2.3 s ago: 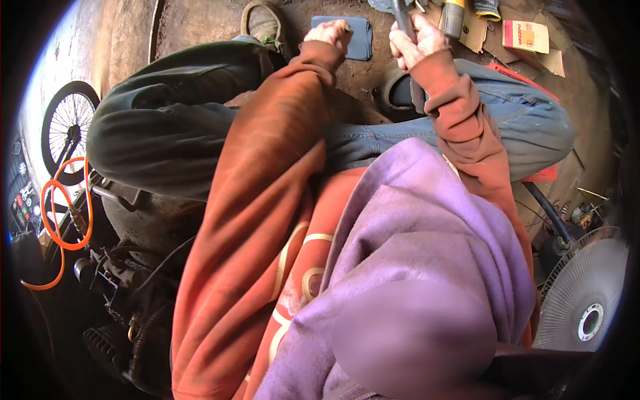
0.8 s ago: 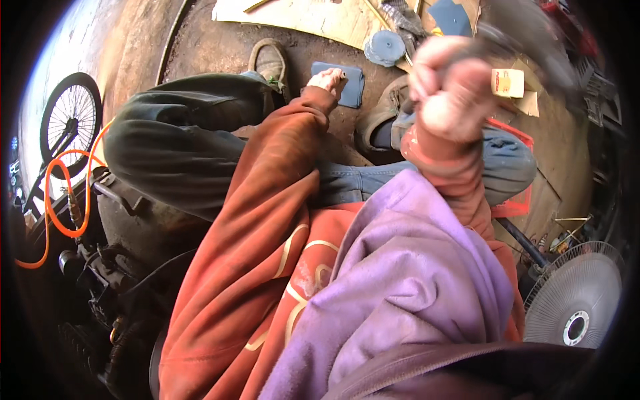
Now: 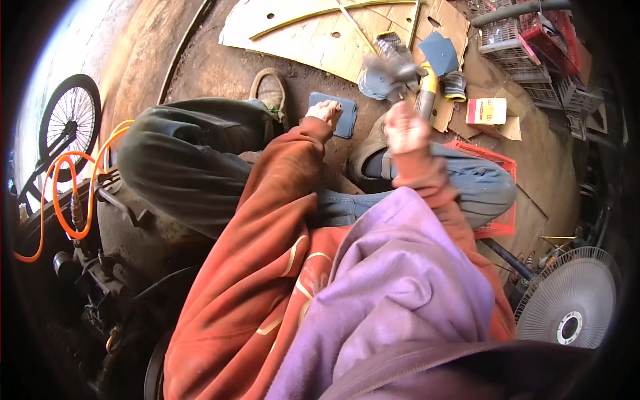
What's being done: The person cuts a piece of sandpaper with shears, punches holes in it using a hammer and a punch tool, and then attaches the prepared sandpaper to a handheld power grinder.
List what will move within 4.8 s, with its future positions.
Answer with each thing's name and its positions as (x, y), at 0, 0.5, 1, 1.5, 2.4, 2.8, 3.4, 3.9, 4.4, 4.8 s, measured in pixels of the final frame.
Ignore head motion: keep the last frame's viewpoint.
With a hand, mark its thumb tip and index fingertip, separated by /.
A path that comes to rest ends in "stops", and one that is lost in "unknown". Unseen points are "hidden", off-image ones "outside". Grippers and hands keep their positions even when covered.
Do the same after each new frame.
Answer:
metal hammer: (398, 82) (450, 62) (401, 75) (369, 111) (354, 86) (361, 93) (375, 100) (409, 85) (412, 71) (527, 219)
steel hole punch rod: (338, 107) (335, 107) (341, 103) (334, 104) (337, 112) (341, 117) (353, 122) (373, 104) (398, 85) (533, 187)
stack of square blue sandpaper sheets: (337, 116) (337, 116) (337, 116) (337, 116) (330, 112) (332, 116) (342, 118) (352, 91) (379, 53) outside
left hand: (343, 113)/(338, 111) (341, 111)/(335, 110) (343, 106)/(337, 106) (339, 108)/(334, 109) (323, 119)/(304, 112) (319, 117)/(309, 116) (330, 128)/(327, 122) (341, 94)/(333, 90) (336, 35)/(342, 29) outside
right hand: (400, 112)/(393, 123) (430, 106)/(413, 123) (407, 112)/(395, 123) (369, 129)/(372, 138) (337, 104)/(347, 111) (349, 115)/(355, 118) (363, 124)/(370, 124) (390, 113)/(398, 115) (400, 94)/(399, 99) (523, 206)/(521, 203)

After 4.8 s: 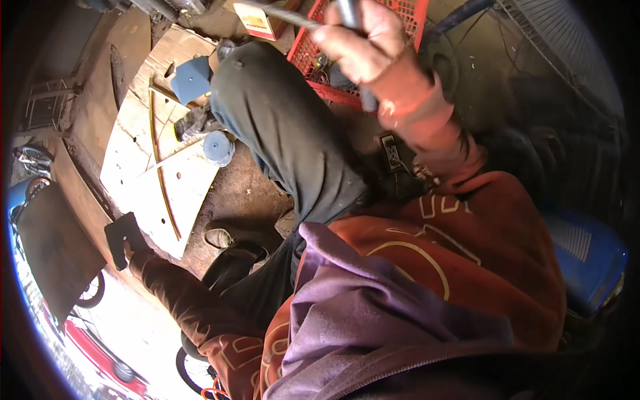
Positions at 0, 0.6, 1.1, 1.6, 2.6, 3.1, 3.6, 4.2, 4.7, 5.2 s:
metal hammer: (350, 20) (370, 31) hidden hidden hidden hidden hidden hidden hidden (272, 35)
stack of square blue sandpaper sheets: (125, 239) (97, 201) (97, 187) (159, 169) (180, 198) (145, 121) (169, 89) (168, 92) (172, 97) (165, 98)
left hand: (119, 223)/(111, 217) (92, 190)/(82, 185) (144, 191)/(123, 182) (155, 203)/(154, 189) (190, 191)/(187, 183) (165, 115)/(156, 108) (161, 101)/(165, 87) (183, 100)/(183, 90) (180, 100)/(187, 94) (172, 97)/(176, 90)
right hand: (317, 35)/(321, 31) (363, 36)/(382, 32) (144, 122)/(144, 137) (173, 150)/(167, 145) (203, 175)/(201, 167) (164, 94)/(156, 84) (189, 83)/(190, 61) (187, 102)/(191, 82) (191, 103)/(194, 89) (182, 99)/(182, 89)

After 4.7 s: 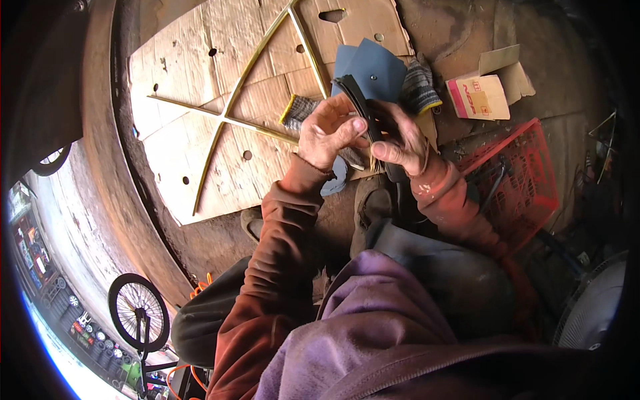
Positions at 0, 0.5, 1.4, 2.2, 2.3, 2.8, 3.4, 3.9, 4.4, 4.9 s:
stack of square blue sandpaper sheets: (362, 114) (362, 110) (363, 117) (367, 106) (378, 104) (491, 156) (409, 121) (366, 77) stops
stack of square blue sandpaper sheets: hidden hidden hidden hidden hidden (516, 190) (486, 179) stops
left hand: (361, 120)/(356, 99) (357, 107)/(351, 82) (372, 179)/(355, 100) (367, 157)/(365, 125) (369, 157)/(370, 127) (454, 157)/(476, 151) (405, 116)/(400, 98) (365, 71)/(354, 61) (362, 74)/(347, 66) (366, 78)/(350, 70)
right hand: (377, 151)/(371, 106) (375, 136)/(364, 95) (382, 145)/(361, 110) (369, 151)/(358, 125) (384, 163)/(368, 132) (518, 220)/(509, 200) (435, 165)/(452, 105) (379, 79)/(396, 66) (370, 75)/(394, 61) (377, 76)/(398, 60)

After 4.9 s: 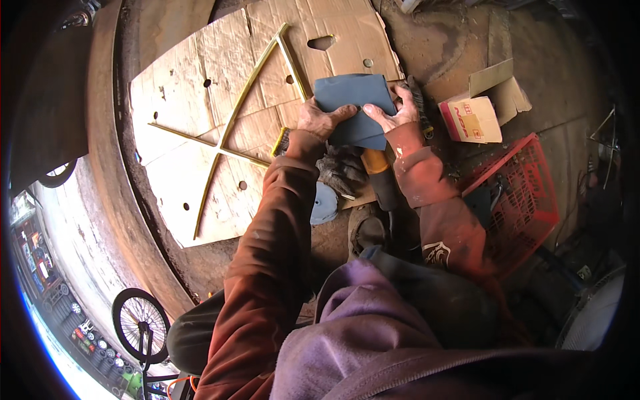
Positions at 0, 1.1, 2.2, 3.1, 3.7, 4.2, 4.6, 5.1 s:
stack of square blue sandpaper sheets: (355, 107) (351, 120) (373, 175) (360, 110) (361, 111) (360, 109) (357, 106) (368, 104)
left hand: (355, 108)/(341, 99) (332, 104)/(311, 81) (369, 172)/(359, 162) (355, 105)/(341, 102) (356, 103)/(341, 102) (354, 104)/(329, 94) (354, 104)/(339, 97) (343, 113)/(329, 105)
right hand: (367, 105)/(389, 86) (387, 115)/(385, 90) (377, 168)/(376, 153) (364, 104)/(375, 104) (368, 101)/(372, 102) (366, 107)/(373, 103) (362, 108)/(369, 100) (374, 104)/(380, 95)

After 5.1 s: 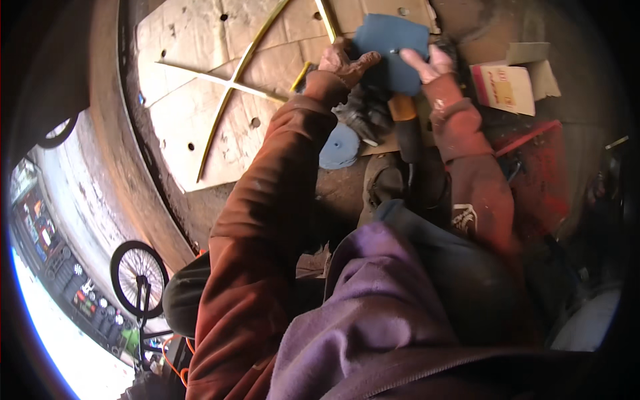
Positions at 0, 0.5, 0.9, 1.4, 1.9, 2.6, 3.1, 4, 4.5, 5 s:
stack of worn round sanding discs: (339, 146) (333, 145) (337, 151) (322, 145) (343, 137) (379, 125) (399, 126) (460, 196) (476, 207) hidden
single round sanding disc: hidden hidden hidden hidden hidden hidden (342, 110) (297, 114) (303, 124) (383, 120)
left hand: (369, 56)/(353, 47) (336, 144)/(313, 117) (335, 163)/(336, 136) (305, 152)/(315, 139) (314, 138)/(335, 133) (378, 152)/(363, 117) (325, 128)/(331, 119) (294, 124)/(293, 113) (310, 123)/(307, 109) (349, 124)/(354, 87)
right hand: (403, 51)/(408, 44) (353, 162)/(356, 165) (345, 169)/(347, 161) (330, 175)/(335, 141) (342, 160)/(352, 136) (387, 130)/(375, 130) (417, 125)/(407, 120) (470, 193)/(475, 189) (495, 167)/(497, 167) (389, 111)/(388, 102)

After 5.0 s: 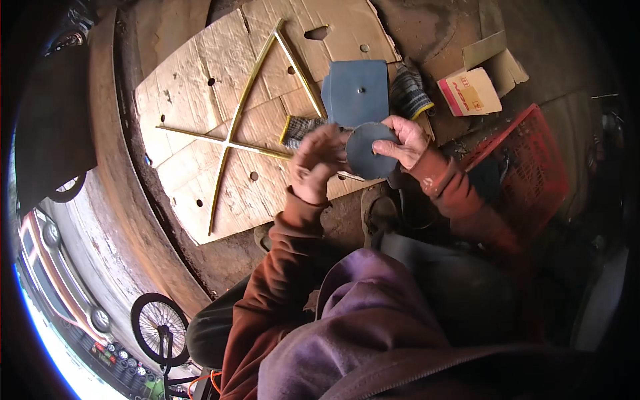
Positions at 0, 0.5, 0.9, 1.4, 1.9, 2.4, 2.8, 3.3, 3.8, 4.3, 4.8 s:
single round sanding disc: (372, 151) (353, 96) (356, 90) (352, 92) (357, 90) stops
small metal lock nut: hidden hidden hidden hidden hidden hidden (432, 117) (362, 84) (357, 89) stops
left hand: (339, 162)/(338, 126) (351, 94)/(341, 83) (349, 89)/(331, 80) (351, 90)/(327, 88) (357, 92)/(332, 73) (366, 104)/(347, 70) stops
right hand: (375, 142)/(373, 133) (361, 95)/(364, 87) (361, 87)/(368, 82) (360, 92)/(379, 93) (435, 103)/(436, 92) (428, 111)/(432, 99) (431, 116)/(437, 112) (368, 88)/(371, 84) (365, 94)/(360, 85) (366, 95)/(360, 79) (362, 95)/(362, 85)

